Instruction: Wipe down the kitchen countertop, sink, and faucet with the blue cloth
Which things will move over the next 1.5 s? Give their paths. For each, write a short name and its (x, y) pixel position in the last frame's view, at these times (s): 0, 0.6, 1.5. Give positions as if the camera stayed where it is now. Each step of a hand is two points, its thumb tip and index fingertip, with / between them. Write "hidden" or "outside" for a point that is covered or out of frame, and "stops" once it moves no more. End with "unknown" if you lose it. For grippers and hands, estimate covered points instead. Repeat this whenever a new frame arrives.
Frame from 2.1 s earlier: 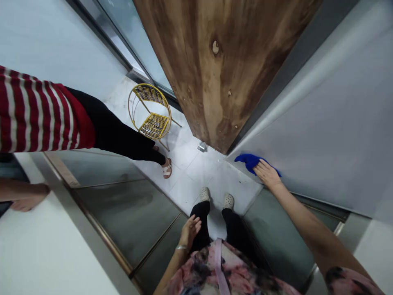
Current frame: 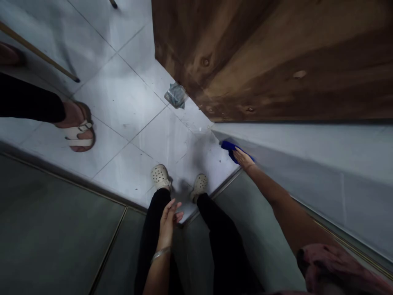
blue cloth: hidden (287, 195) (239, 134)
left hand: (175, 204)/(174, 200) (179, 212)/(178, 205) (154, 259)/(155, 241)

